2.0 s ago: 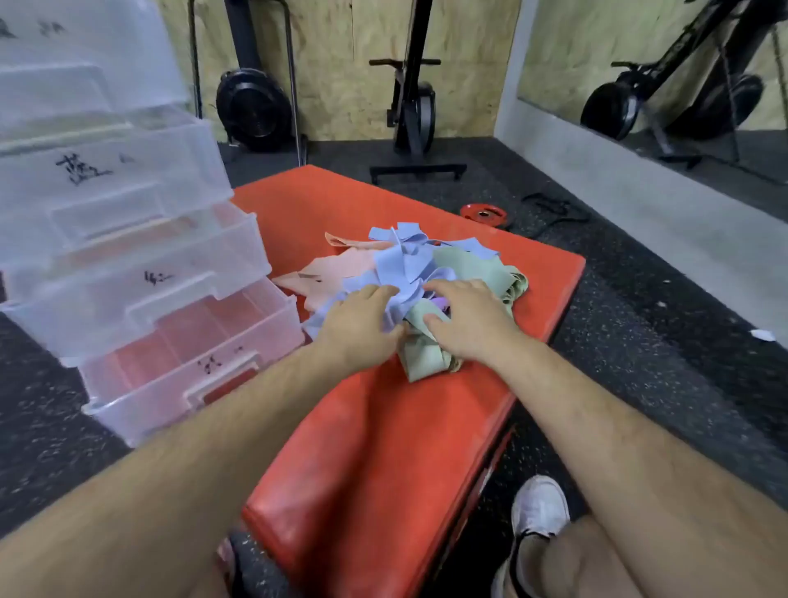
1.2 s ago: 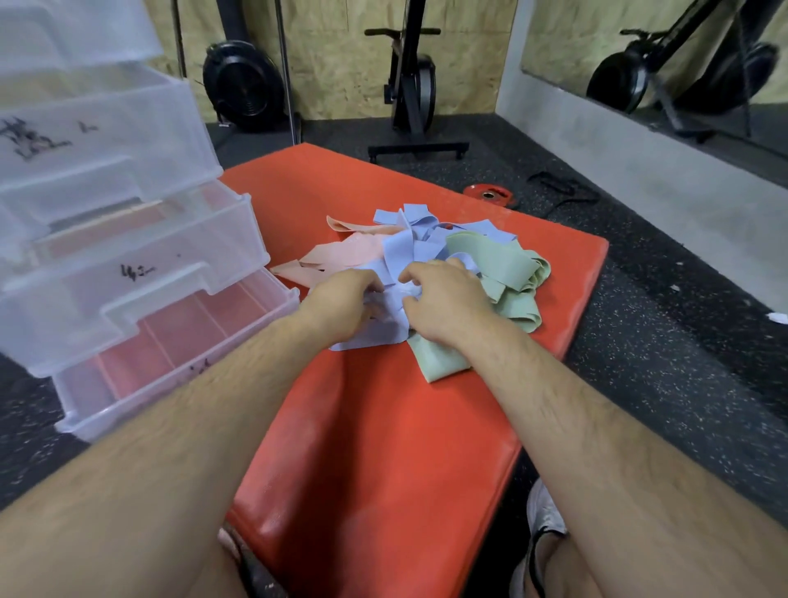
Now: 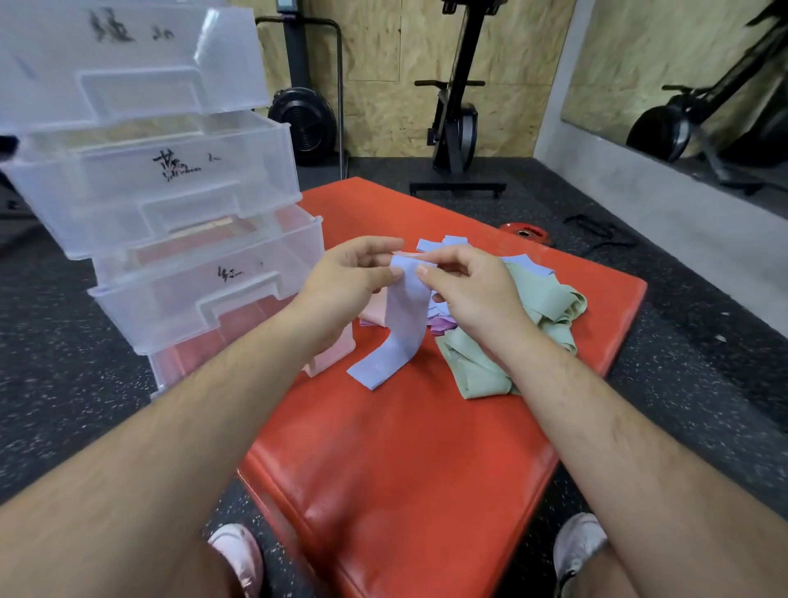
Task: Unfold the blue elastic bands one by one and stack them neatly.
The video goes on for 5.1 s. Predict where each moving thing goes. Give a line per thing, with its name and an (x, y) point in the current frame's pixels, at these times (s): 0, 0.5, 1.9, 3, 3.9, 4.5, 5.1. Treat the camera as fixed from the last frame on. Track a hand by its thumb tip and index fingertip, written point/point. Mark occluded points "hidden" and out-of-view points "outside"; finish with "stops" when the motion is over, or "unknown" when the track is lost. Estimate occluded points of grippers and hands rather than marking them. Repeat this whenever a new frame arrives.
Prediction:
blue elastic band: (405, 321) (402, 329) (417, 430) stops
blue elastic band: hidden hidden hidden (434, 304) (405, 272) (395, 292) (420, 337)
left hand: (400, 272)/(406, 248) (401, 266)/(396, 272) (313, 415)/(311, 395) (416, 320)/(418, 305) (413, 284)/(398, 277) (356, 256)/(350, 267) (325, 320)/(310, 314)
right hand: (424, 267)/(422, 257) (411, 286)/(407, 287) (506, 433)/(506, 417) (448, 312)/(445, 311) (427, 282)/(409, 278) (434, 315)/(447, 311) (506, 331)/(507, 322)

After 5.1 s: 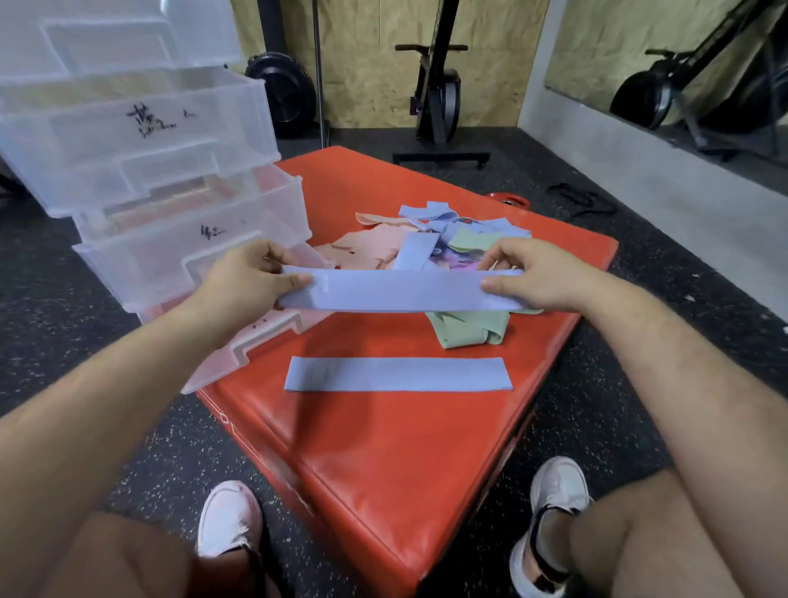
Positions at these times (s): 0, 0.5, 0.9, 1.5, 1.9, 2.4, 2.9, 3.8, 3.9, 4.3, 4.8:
blue elastic band: (400, 291) (398, 373) (409, 374) (404, 377) (404, 377) (404, 377) (404, 377) (404, 377) (404, 377) hidden hidden
blue elastic band: (415, 252) (415, 252) (415, 252) (415, 252) (416, 259) (421, 266) (379, 243) (410, 340) (404, 359) (403, 372) (411, 377)
left hand: (308, 276)/(294, 271) (312, 362)/(303, 350) (342, 397)/(351, 368) (394, 317)/(395, 294) (400, 295)/(410, 269) (398, 268)/(400, 265) (345, 225)/(344, 228) (306, 334)/(302, 326) (301, 347)/(305, 336) (314, 368)/(315, 347) (370, 392)/(377, 370)
right hand: (481, 283)/(482, 274) (477, 361)/(473, 350) (483, 392)/(469, 362) (437, 312)/(438, 309) (424, 283)/(419, 287) (427, 277)/(415, 258) (393, 258)/(397, 261) (466, 330)/(470, 326) (460, 348)/(463, 345) (462, 367)/(454, 351) (458, 397)/(450, 365)

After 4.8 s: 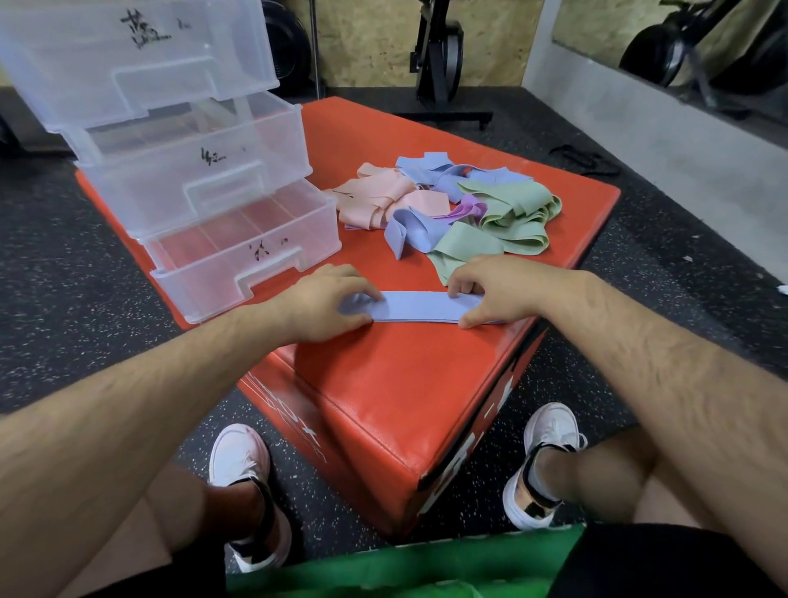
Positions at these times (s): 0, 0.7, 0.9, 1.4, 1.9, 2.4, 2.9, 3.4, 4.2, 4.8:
blue elastic band: (414, 231) (410, 220) (411, 222) (365, 206) (393, 209) (398, 302) (414, 305) (425, 307) (402, 311) (402, 311)
bunch of blue elastic bands: (441, 173) (441, 173) (441, 173) (441, 173) (441, 173) (441, 173) (441, 173) (441, 173) (445, 173) (467, 180)
left hand: (373, 320)/(379, 302) (401, 254)/(399, 255) (385, 223)/(386, 228) (316, 168)/(323, 152) (292, 190)/(296, 171) (306, 287)/(312, 280) (364, 330)/(367, 296) (386, 314)/(387, 291) (436, 179)/(437, 166) (455, 172)/(463, 175)
right hand: (457, 327)/(450, 298) (421, 239)/(413, 240) (421, 226)/(411, 195) (399, 225)/(415, 227) (464, 207)/(463, 196) (466, 294)/(454, 285) (491, 334)/(473, 295) (476, 295)/(475, 280) (470, 167)/(460, 158) (488, 171)/(479, 164)

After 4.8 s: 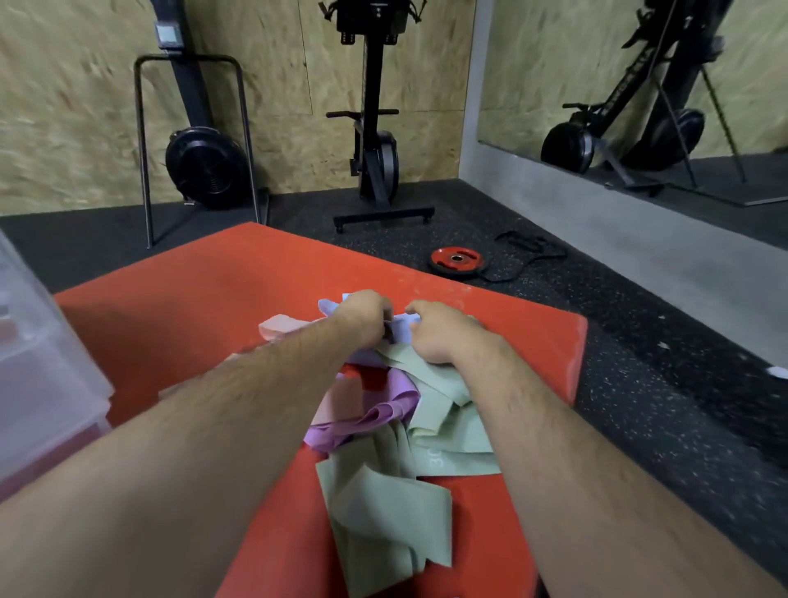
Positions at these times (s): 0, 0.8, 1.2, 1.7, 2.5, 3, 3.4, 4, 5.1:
blue elastic band: hidden hidden hidden (343, 399) (204, 561) (242, 587) outside outside outside
bunch of blue elastic bands: (396, 328) (361, 256) (220, 289) (205, 559) hidden hidden hidden hidden hidden
left hand: (379, 323)/(390, 325) (340, 199)/(356, 184) (247, 190)/(281, 166) (276, 447)/(298, 370) (156, 523)/(144, 510) (134, 534)/(108, 567) (96, 528)/(63, 573) (81, 592)/(60, 587) (11, 513)/(14, 448)
right hand: (417, 328)/(407, 313) (417, 277)/(395, 257) (361, 231)/(336, 195) (384, 390)/(354, 351) (297, 471)/(230, 373) (349, 464)/(306, 416) (260, 466)/(251, 493) (234, 463)/(262, 407) (133, 527)/(192, 528)

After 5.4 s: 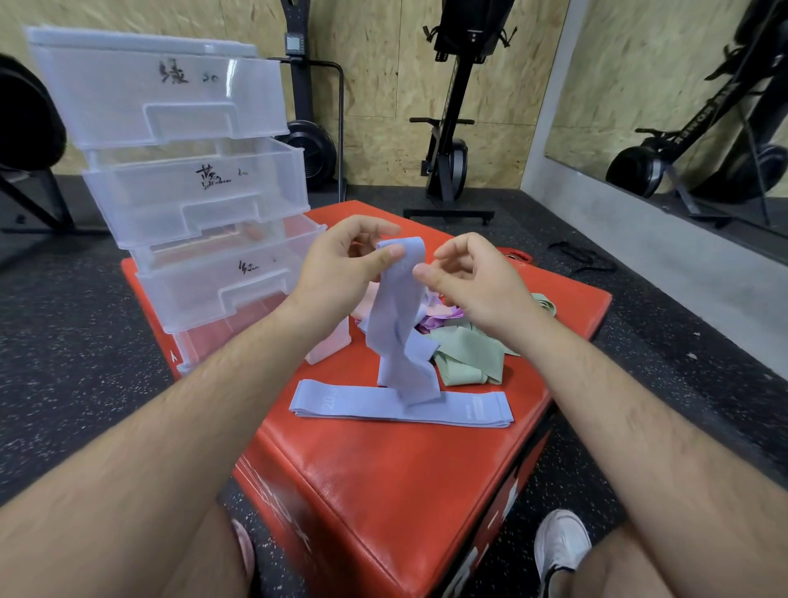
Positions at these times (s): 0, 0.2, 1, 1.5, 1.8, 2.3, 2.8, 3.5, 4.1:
blue elastic band: (400, 318) (407, 318) (411, 306) (405, 338) (403, 377) (407, 400) (403, 416) (405, 407) (405, 407)
blue elastic band: (410, 366) (410, 366) (410, 366) (410, 366) (410, 366) (410, 366) (410, 366) (404, 367) (412, 306)
left hand: (397, 246)/(395, 233) (406, 249)/(405, 237) (357, 272)/(344, 253) (312, 305)/(297, 318) (329, 344)/(289, 357) (312, 366)/(304, 359) (306, 385)/(310, 382) (394, 375)/(391, 359) (390, 303)/(390, 284)
right hand: (419, 270)/(437, 264) (412, 281)/(430, 279) (445, 311)/(453, 308) (493, 323)/(499, 327) (500, 358)/(497, 357) (506, 379)/(506, 361) (492, 403)/(486, 402) (423, 379)/(413, 370) (430, 279)/(424, 257)

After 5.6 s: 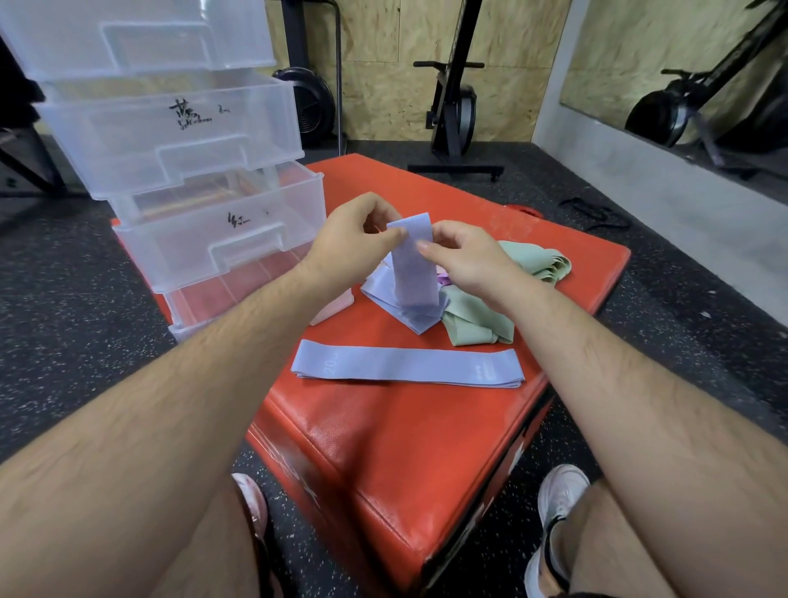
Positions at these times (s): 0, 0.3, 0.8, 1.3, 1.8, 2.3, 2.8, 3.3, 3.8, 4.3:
blue elastic band: (415, 263) (406, 262) (422, 280) (410, 365) stops
blue elastic band: (404, 309) (404, 309) (404, 309) (404, 309) (404, 309) (404, 309) (404, 309) (420, 312) (409, 308) (399, 279)
left hand: (402, 228)/(396, 226) (395, 217)/(389, 222) (323, 252)/(311, 253) (319, 347)/(310, 342) (359, 390)/(362, 347) (335, 379)/(343, 332) (340, 382)/(342, 337) (421, 325)/(409, 313) (424, 298)/(411, 288) (402, 245)/(386, 240)
right hand: (419, 245)/(429, 256) (404, 263)/(415, 264) (482, 287)/(484, 275) (475, 361)/(468, 349) (477, 393)/(462, 349) (505, 388)/(486, 338) (489, 376)/(491, 343) (447, 314)/(429, 314) (421, 286)/(416, 291) (411, 258)/(415, 256)

